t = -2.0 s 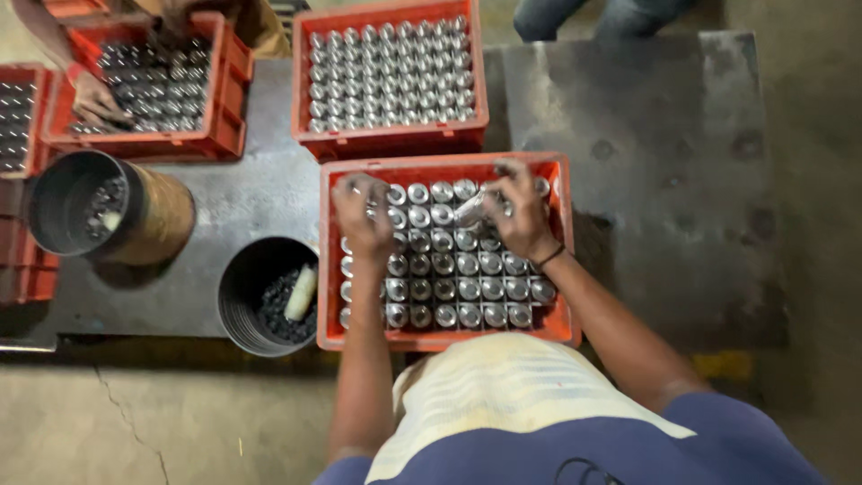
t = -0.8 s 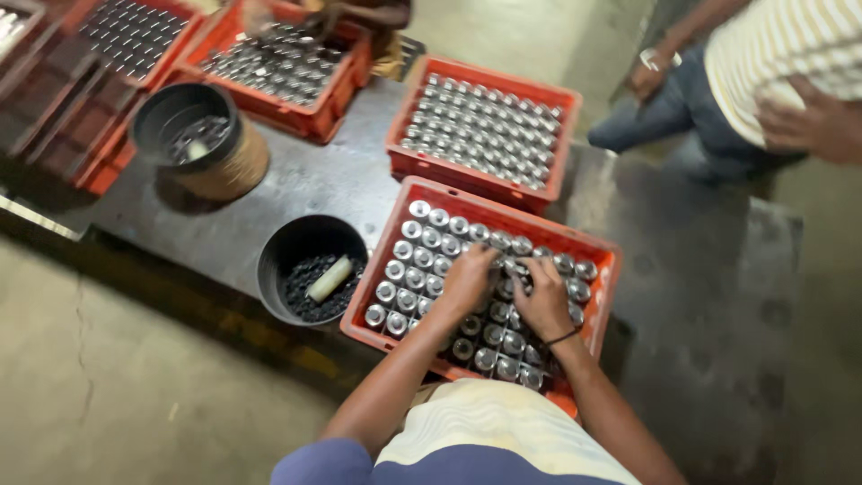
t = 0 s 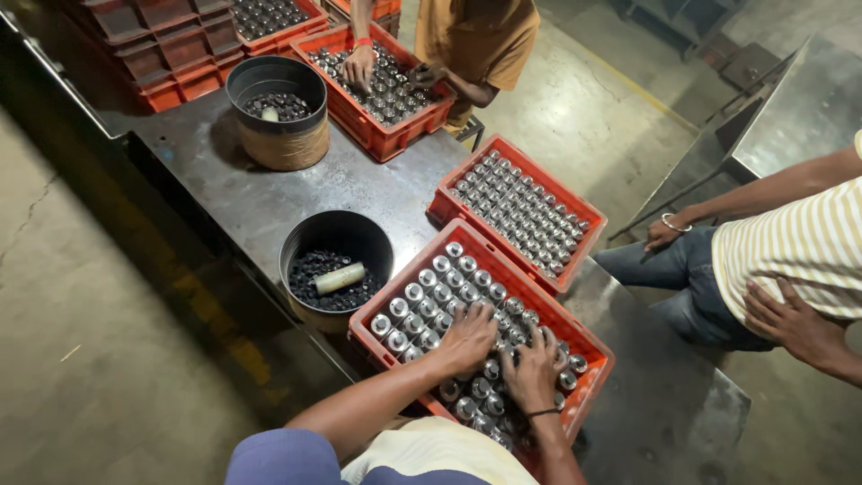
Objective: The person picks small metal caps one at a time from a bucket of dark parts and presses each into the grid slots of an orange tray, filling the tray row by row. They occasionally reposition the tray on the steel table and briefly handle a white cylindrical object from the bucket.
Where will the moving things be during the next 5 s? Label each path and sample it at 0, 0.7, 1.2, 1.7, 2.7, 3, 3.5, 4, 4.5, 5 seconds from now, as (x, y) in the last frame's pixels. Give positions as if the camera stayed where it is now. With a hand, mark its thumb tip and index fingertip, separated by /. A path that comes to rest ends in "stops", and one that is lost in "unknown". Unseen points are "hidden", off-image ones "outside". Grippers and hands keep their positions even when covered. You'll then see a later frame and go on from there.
shiny metal cylinder: hidden hidden hidden hidden (503, 401) (482, 399) (472, 391) stops
shiny metal cylinder: hidden hidden hidden hidden hidden hidden (451, 421) (469, 426) (454, 416) (454, 416)
left hand: (484, 342)/(487, 330) (492, 343)/(497, 333) (464, 372)/(461, 344) (460, 382)/(460, 361) (452, 359)/(440, 345) (454, 400)/(456, 379) (432, 420)/(421, 395) (421, 426)/(433, 390) (425, 350)/(425, 333) (430, 321)/(430, 298)
right hand: (504, 352)/(516, 352) (505, 358)/(508, 341) (481, 381)/(486, 362) (467, 396)/(486, 363) (515, 403)/(510, 389) (468, 416)/(481, 390) (443, 440)/(446, 412) (448, 451)/(455, 421) (460, 384)/(460, 360) (449, 339)/(460, 327)

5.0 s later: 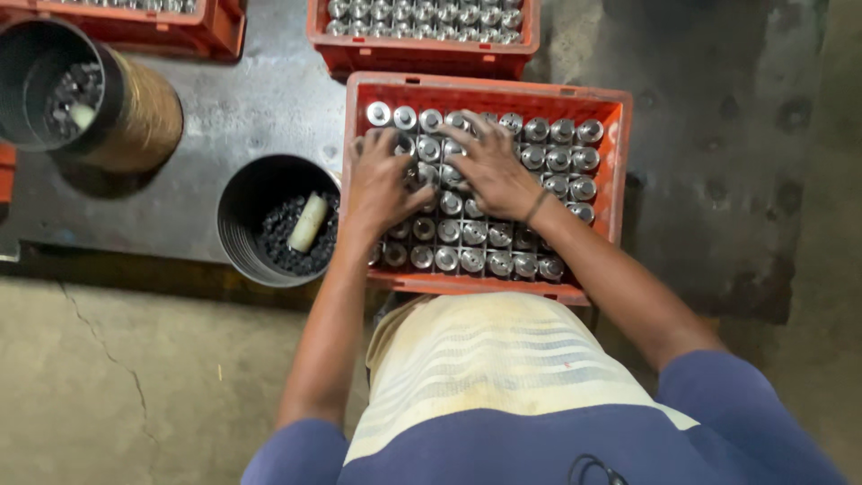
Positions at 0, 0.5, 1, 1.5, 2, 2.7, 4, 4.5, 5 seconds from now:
shiny metal cylinder: (448, 230) (448, 230) (448, 230) (448, 230) (448, 230) (448, 230) (450, 235) (450, 237) (450, 250)
left hand: (424, 186)/(408, 166) (436, 190)/(427, 167) (441, 163)/(417, 140) (436, 161)/(429, 140) (434, 130)/(418, 119) (418, 164)/(408, 156) (432, 231)/(415, 204) (418, 255)/(401, 234) (421, 254)/(418, 234)
right hand: (456, 183)/(458, 166) (456, 190)/(461, 162) (463, 164)/(459, 136) (458, 167)/(465, 137) (463, 136)/(454, 118) (466, 163)/(450, 148) (467, 254)/(443, 225) (446, 256)/(453, 230) (443, 261)/(443, 234)

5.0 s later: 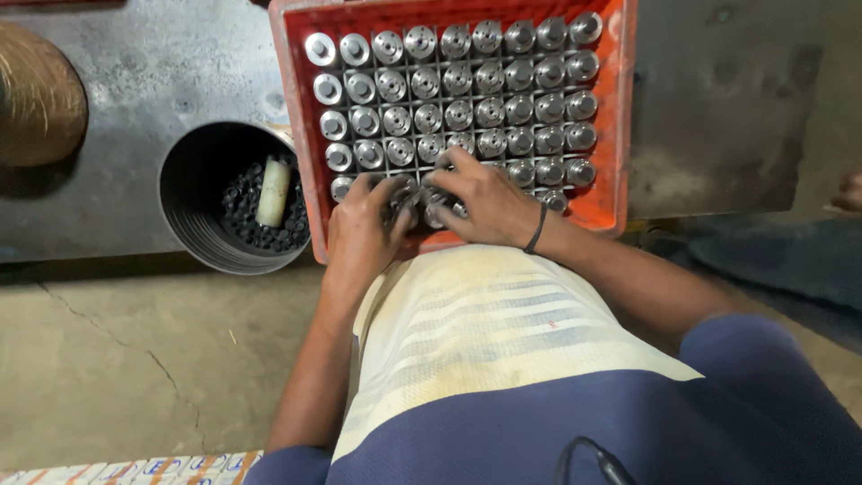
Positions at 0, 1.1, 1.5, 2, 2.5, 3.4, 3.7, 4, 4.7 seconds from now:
shiny metal cylinder: (438, 198) (428, 182) hidden hidden hidden hidden hidden hidden hidden
shiny metal cylinder: hidden (397, 222) hidden hidden hidden hidden hidden hidden (356, 220)
shiny metal cylinder: hidden (435, 217) hidden hidden hidden hidden hidden hidden (385, 216)
shiny metal cylinder: hidden hidden (348, 220) (294, 253) (345, 224) hidden hidden hidden hidden
shiny metal cylinder: hidden hidden (373, 218) (389, 215) (374, 222) hidden hidden hidden (327, 224)
shiny metal cylinder: (342, 189) (342, 189) (342, 189) (342, 189) (342, 189) (320, 201) (336, 201) (321, 191) hidden
shiny metal cylinder: hidden (371, 185) (371, 185) (371, 185) (371, 185) (359, 190) (361, 200) (353, 193) hidden
left hand: (407, 206)/(400, 185) (397, 235)/(397, 211) (360, 250)/(342, 225) (310, 245)/(273, 221) (351, 236)/(340, 205) (335, 209)/(306, 178) (344, 215)/(336, 182) (321, 187)/(300, 162) (316, 163)/(297, 155)
right hand: (432, 210)/(427, 180) (441, 237)/(424, 208) (391, 235)/(380, 209) (384, 176)/(383, 181) (386, 224)/(370, 211) (366, 218)/(362, 175) (361, 219)/(348, 191) (344, 216)/(340, 186) (349, 158)/(343, 152)

